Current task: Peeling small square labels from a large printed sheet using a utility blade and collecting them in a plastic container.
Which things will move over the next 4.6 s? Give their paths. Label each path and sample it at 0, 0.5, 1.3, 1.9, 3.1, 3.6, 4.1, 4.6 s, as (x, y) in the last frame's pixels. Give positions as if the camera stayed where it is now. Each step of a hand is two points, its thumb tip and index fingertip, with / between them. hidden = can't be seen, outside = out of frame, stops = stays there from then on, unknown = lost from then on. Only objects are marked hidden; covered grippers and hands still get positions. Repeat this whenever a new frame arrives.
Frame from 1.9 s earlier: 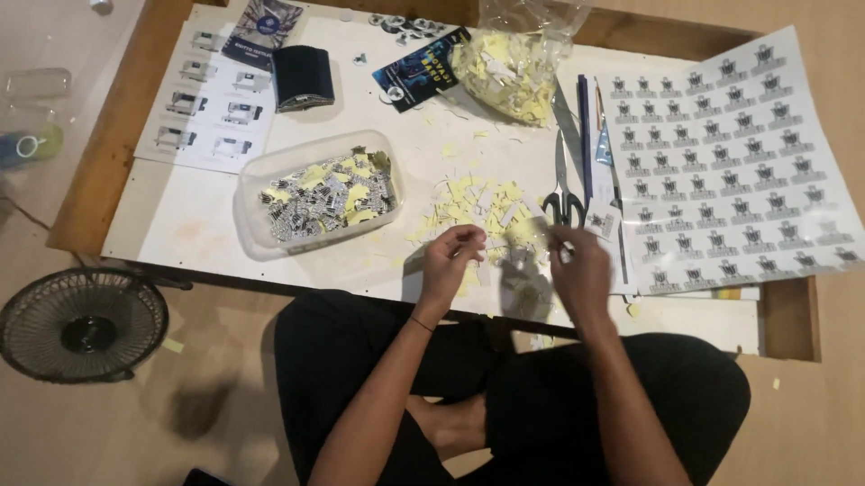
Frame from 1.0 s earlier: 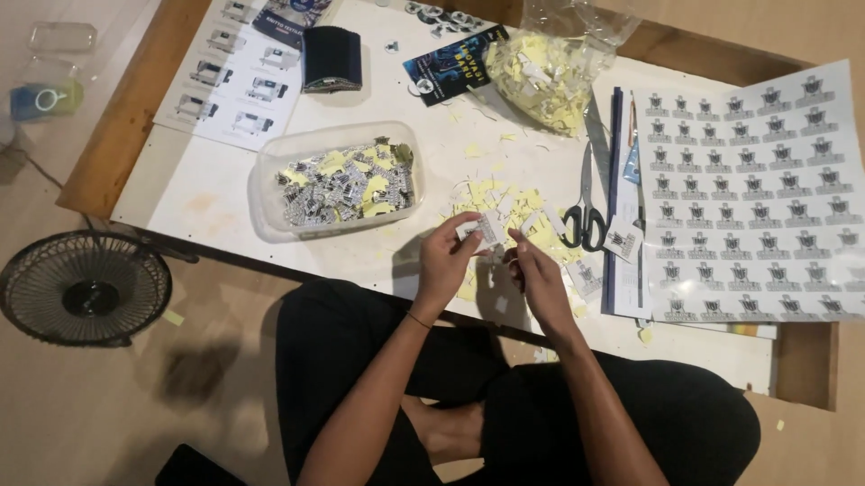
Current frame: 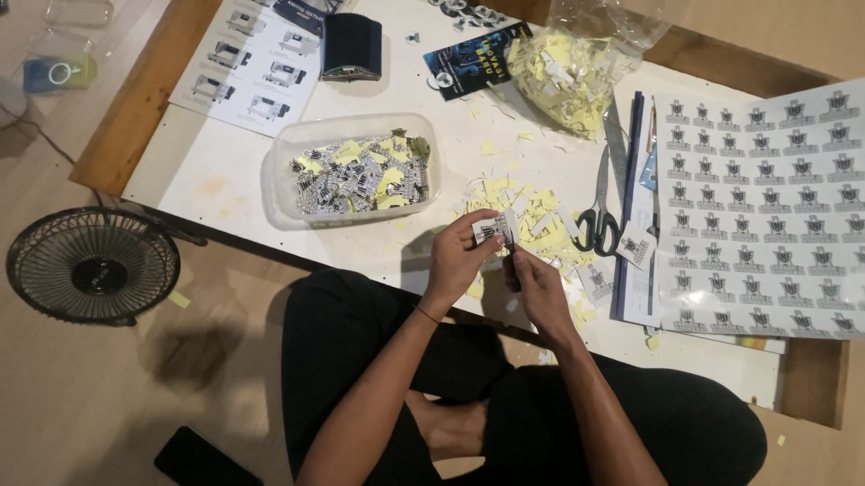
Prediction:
right hand: (520, 256)/(498, 255) (521, 253)/(497, 259) (519, 250)/(497, 255) (519, 253)/(501, 253) (520, 252)/(502, 268) (524, 247)/(509, 274) stops

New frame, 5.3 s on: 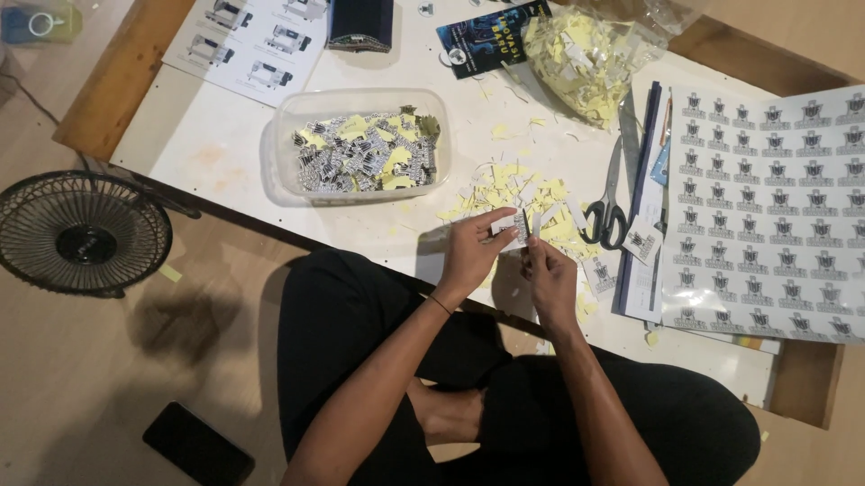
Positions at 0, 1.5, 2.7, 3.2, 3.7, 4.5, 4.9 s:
small white printed label: (511, 228) (522, 225) (513, 211) stops
small black thread snips: (527, 228) (554, 236) (520, 237) stops
left hand: (515, 230)/(513, 207) (513, 232)/(506, 213) (507, 221)/(501, 215) (509, 222)/(502, 216) stops
right hand: (536, 237)/(523, 268) (536, 239)/(536, 251) (525, 242)/(518, 267) (525, 245)/(511, 250) (521, 242)/(513, 268) (518, 245)/(518, 277) (517, 245)/(518, 277)

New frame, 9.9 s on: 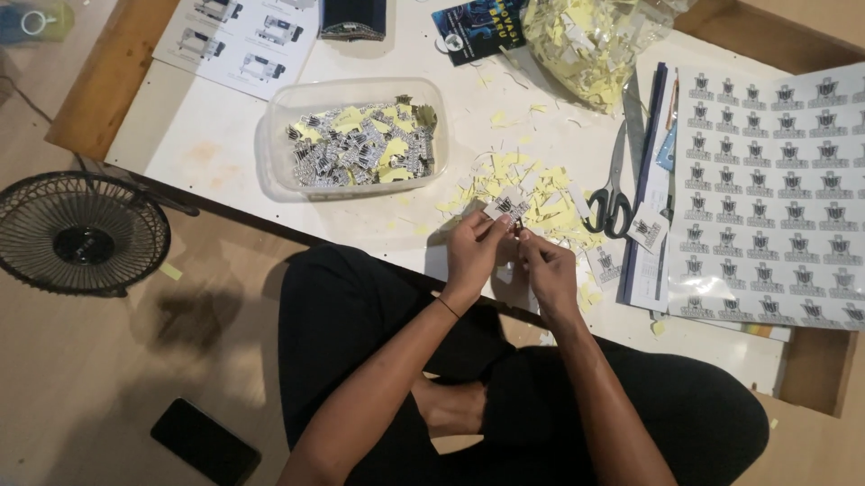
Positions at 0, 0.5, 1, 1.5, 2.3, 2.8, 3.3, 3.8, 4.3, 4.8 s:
small black thread snips: (519, 229) (518, 231) (519, 230) (547, 232) (534, 225) (540, 236) (542, 237) (529, 225) (519, 228) (515, 228)
left hand: (507, 218)/(505, 227) (506, 220)/(504, 230) (507, 219)/(506, 226) (517, 226)/(512, 232) (508, 220)/(503, 210) (510, 219)/(504, 212) (512, 221)/(505, 223) (512, 227)/(505, 217) stops
right hand: (524, 233)/(519, 266) (521, 233)/(519, 267) (521, 231)/(516, 265) (529, 232)/(530, 228) (552, 221)/(523, 227) (513, 235)/(516, 234) (518, 236)/(520, 236) (543, 227)/(518, 230) (529, 230)/(514, 256) (526, 230)/(515, 259)

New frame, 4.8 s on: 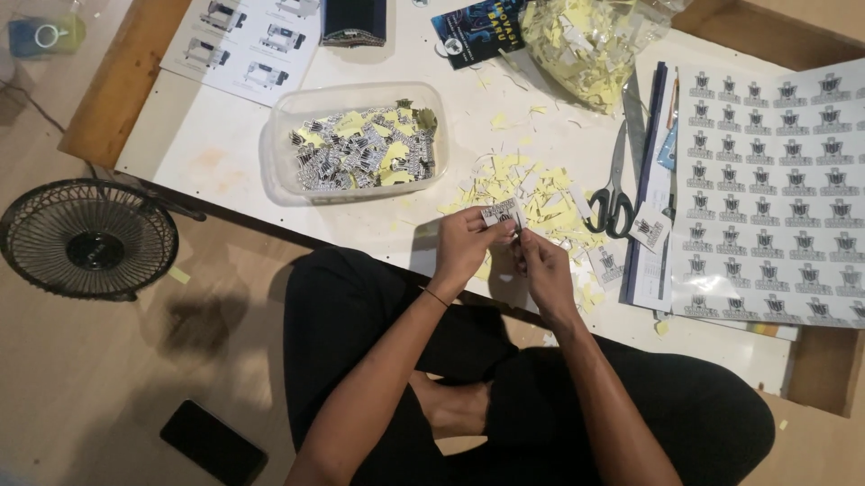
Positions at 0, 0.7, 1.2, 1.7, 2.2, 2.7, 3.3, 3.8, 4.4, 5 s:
small white printed label: (500, 215) (507, 222) (508, 224) (507, 224) (509, 226) (512, 230) (512, 231) (512, 231) (510, 230) (515, 221)
small black thread snips: (518, 229) (525, 227) (524, 227) (525, 226) (527, 225) (528, 225) (528, 225) (527, 225) (536, 242) (542, 232)
left hand: (511, 225)/(503, 215) (508, 220)/(507, 211) (511, 222)/(512, 217) (510, 218)/(514, 218) stops
right hand: (529, 231)/(517, 261) (532, 235)/(518, 224) (532, 234)/(509, 235) (531, 231)/(515, 218) (534, 230)/(519, 218) (535, 229)/(522, 214) (533, 229)/(521, 216) (531, 230)/(518, 217) (546, 225)/(532, 213) (523, 231)/(524, 241)

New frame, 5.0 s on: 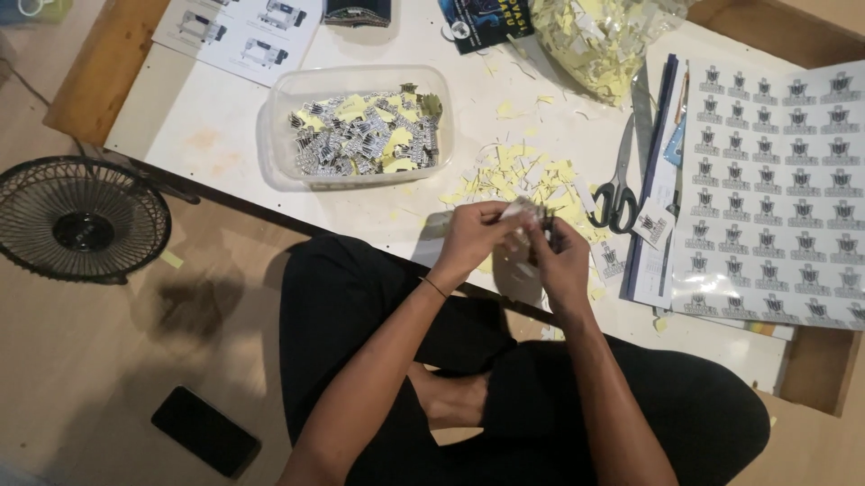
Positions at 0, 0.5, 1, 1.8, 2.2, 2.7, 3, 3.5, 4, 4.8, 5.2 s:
small black thread snips: (547, 225) (534, 220) (524, 222) (527, 220) (527, 220) (527, 220) (526, 220) (551, 227) (536, 217) (525, 219) (527, 218)
left hand: (525, 216)/(522, 216) (509, 208)/(505, 197) (511, 208)/(504, 199) (513, 211)/(508, 201) (513, 211)/(507, 203) (512, 210)/(507, 203) (510, 210)/(506, 204) (526, 217)/(521, 207) (512, 210)/(505, 200) stops
right hand: (528, 224)/(528, 234) (544, 218)/(526, 222) (530, 221)/(525, 261) (531, 219)/(524, 256) (530, 219)/(524, 256) (530, 219)/(525, 256) (530, 220)/(524, 257) (527, 220)/(528, 220) (547, 222)/(525, 232) (535, 219)/(522, 254) (533, 219)/(520, 250)

